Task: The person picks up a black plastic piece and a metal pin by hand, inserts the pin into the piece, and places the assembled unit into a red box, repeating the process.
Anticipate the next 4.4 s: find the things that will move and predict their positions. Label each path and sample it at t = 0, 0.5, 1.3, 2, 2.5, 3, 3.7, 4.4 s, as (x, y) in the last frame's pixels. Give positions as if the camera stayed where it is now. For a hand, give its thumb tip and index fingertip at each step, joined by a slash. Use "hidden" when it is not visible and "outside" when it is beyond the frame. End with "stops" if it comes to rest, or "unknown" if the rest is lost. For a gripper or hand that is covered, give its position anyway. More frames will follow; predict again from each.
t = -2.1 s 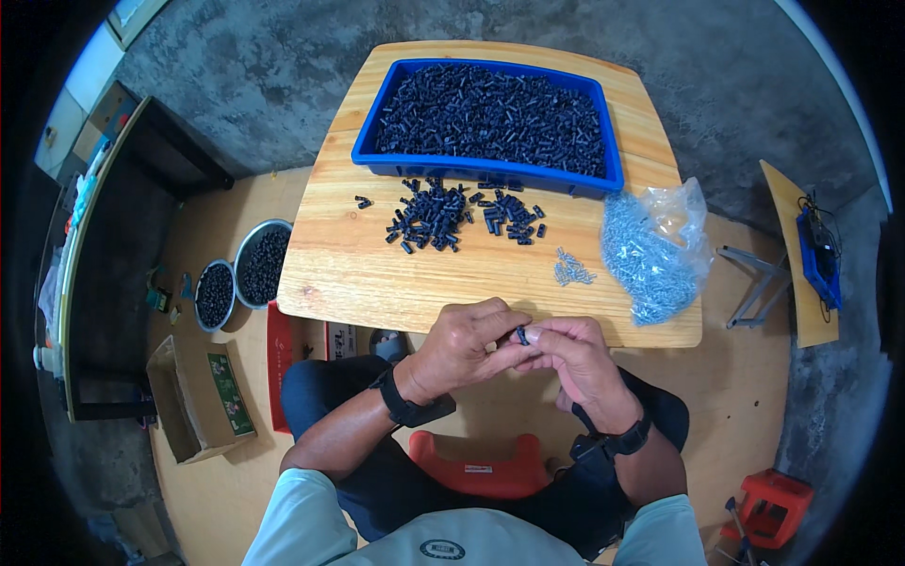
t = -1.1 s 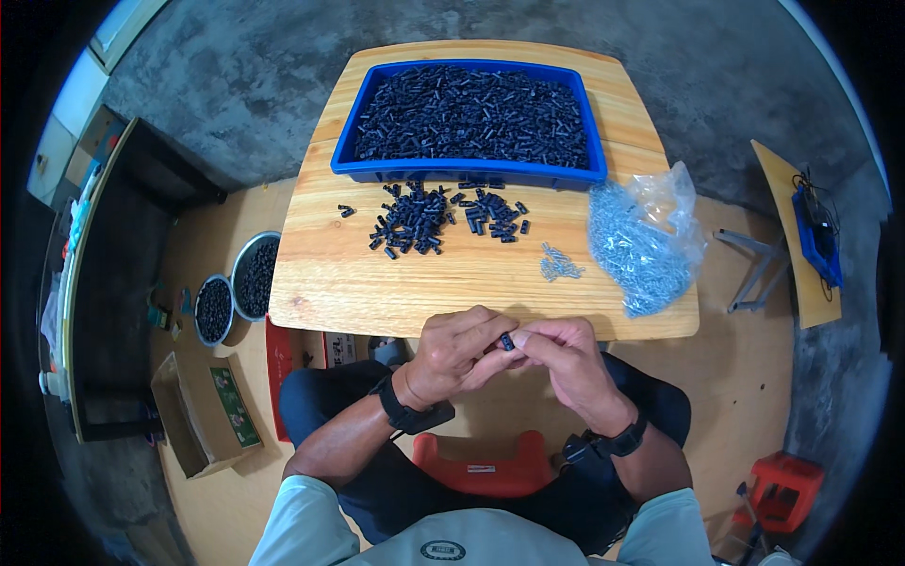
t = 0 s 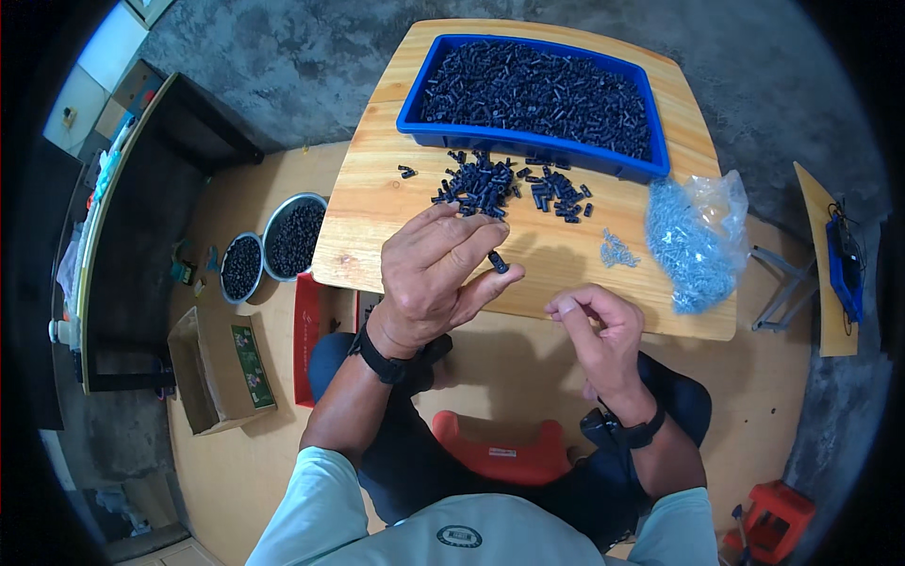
black plastic assembled unit: (498, 262) (487, 258) (301, 313) hidden hidden hidden hidden hidden
black plastic barrel piece: hidden hidden hidden hidden (434, 203) (549, 280) (570, 302) (595, 281)
left hand: (520, 271)/(498, 230) (510, 265)/(490, 225) (316, 311)/(316, 299) (403, 227)/(397, 218) (431, 214)/(424, 204) (547, 289)/(550, 277) (572, 321)/(577, 297) (558, 280)/(559, 264)
right hand: (566, 302)/(558, 308) (553, 298)/(546, 302) (567, 287)/(559, 292) (558, 283)/(549, 289) (549, 288)/(547, 292) (558, 284)/(542, 283) (577, 303)/(561, 304) (592, 291)/(589, 289)

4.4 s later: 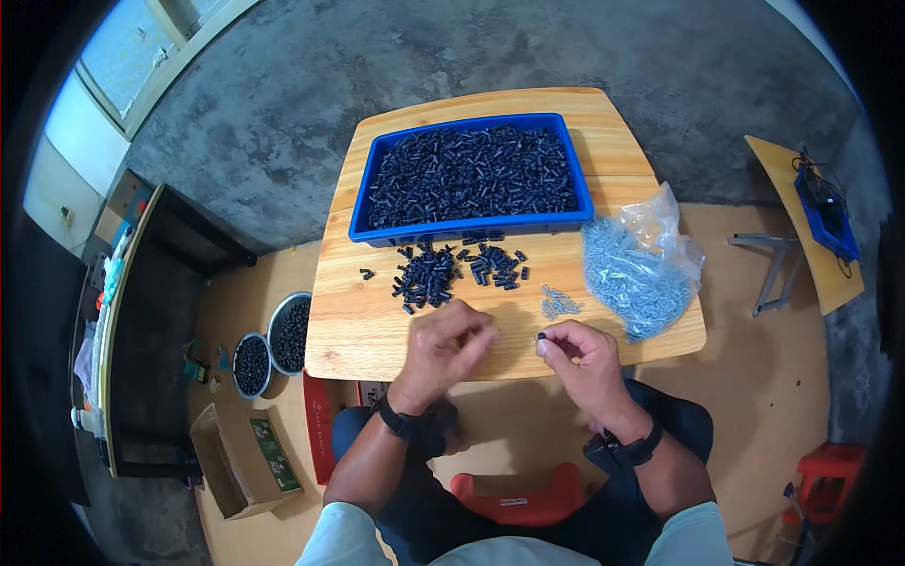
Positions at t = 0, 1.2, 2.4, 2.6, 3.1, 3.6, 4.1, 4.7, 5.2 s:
black plastic barrel piece: (542, 335) (556, 328) (596, 314) (585, 322) (557, 332) (532, 340) (535, 353) stops
left hand: (502, 343)/(500, 330) (441, 307)/(443, 300) (534, 322)/(535, 318) (522, 324)/(523, 319) (513, 341)/(514, 332) (521, 342)/(522, 338) (521, 354)/(527, 345) (513, 350)/(516, 345) (508, 353)/(510, 347)
right hand: (539, 345)/(539, 343) (554, 336)/(555, 333) (596, 319)/(590, 319) (584, 330)/(584, 328) (555, 341)/(558, 336) (535, 348)/(526, 342) (535, 362)/(532, 352) (527, 369)/(526, 357) (528, 368)/(528, 355)

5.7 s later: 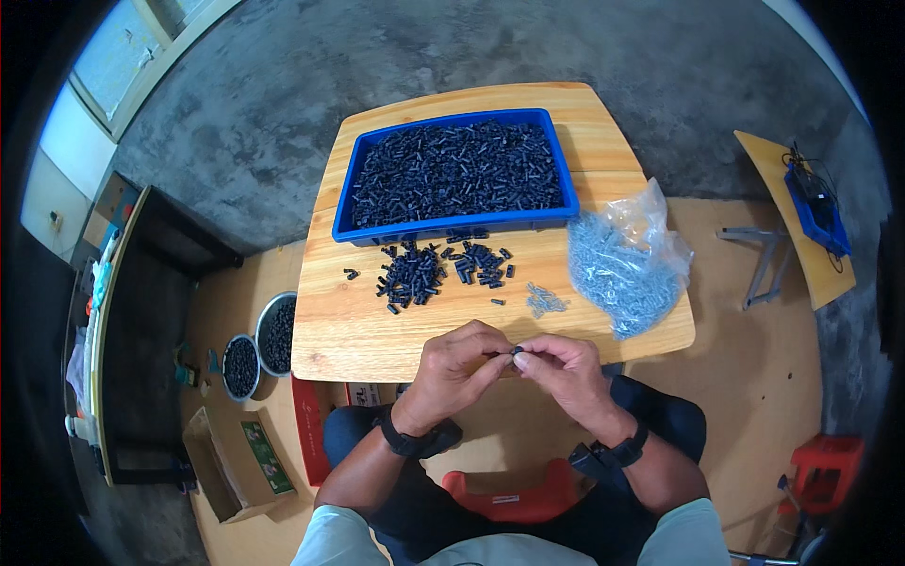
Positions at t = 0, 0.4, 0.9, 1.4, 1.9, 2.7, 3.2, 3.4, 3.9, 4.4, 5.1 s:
black plastic barrel piece: (516, 350) (523, 345) (518, 359) (526, 351) (530, 337) (518, 347) (522, 343) (522, 346) (517, 352) stops
right hand: (517, 360)/(514, 353) (517, 355)/(519, 351) (517, 368)/(521, 356) (521, 366)/(521, 350) (527, 346)/(528, 332) (529, 355)/(525, 344) (526, 351)/(526, 341) (526, 356)/(526, 345) (522, 360)/(523, 349) (522, 362)/(524, 353) (520, 362)/(519, 357)

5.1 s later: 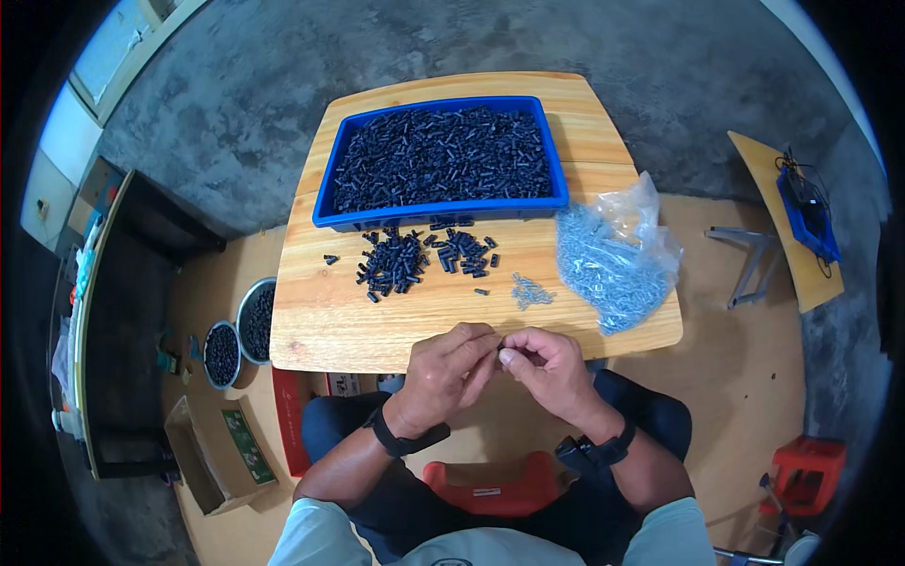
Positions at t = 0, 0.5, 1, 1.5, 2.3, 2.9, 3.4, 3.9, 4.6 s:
black plastic barrel piece: (502, 345) (501, 343) (506, 341) (515, 324) (513, 338) (514, 338) (513, 337) (515, 338) (510, 348)
small black plastic plunger: (481, 291) (481, 291) (481, 291) (482, 292) (507, 329) (510, 329) (509, 328) (510, 333) (504, 344)
left hand: (490, 352)/(497, 339) (494, 354)/(499, 336) (496, 354)/(501, 342) (478, 297)/(480, 285) (495, 327)/(503, 320) (501, 326)/(508, 320) (500, 327)/(505, 319) (502, 336)/(504, 328) (496, 343)/(497, 335)
right hand: (504, 356)/(503, 350) (506, 352)/(498, 348) (509, 350)/(498, 354) (520, 331)/(511, 329) (517, 347)/(516, 339) (519, 345)/(515, 340) (516, 346)/(513, 340) (516, 348)/(513, 342) (514, 356)/(517, 347)

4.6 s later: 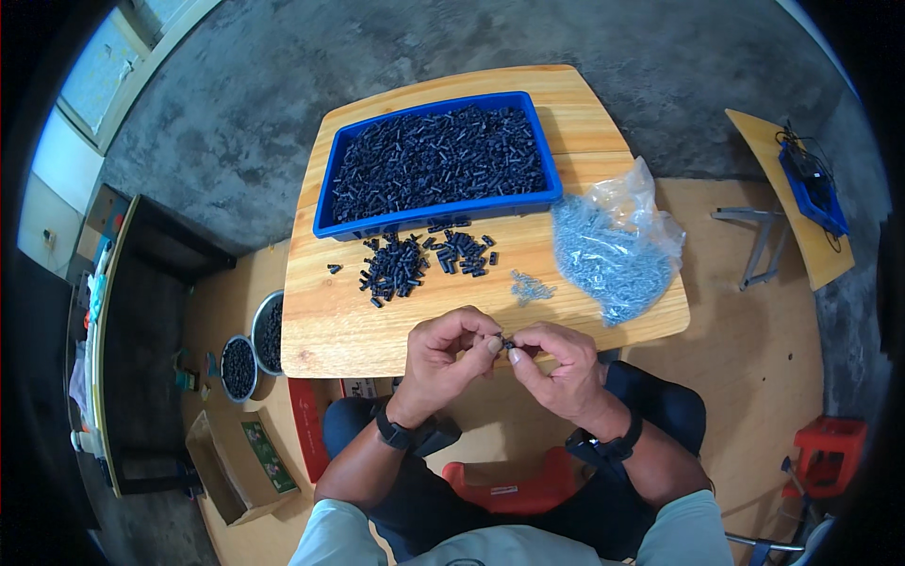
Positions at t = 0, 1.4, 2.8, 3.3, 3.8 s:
left hand: (496, 341)/(496, 333) (497, 348)/(495, 340) (519, 363)/(516, 327) stops

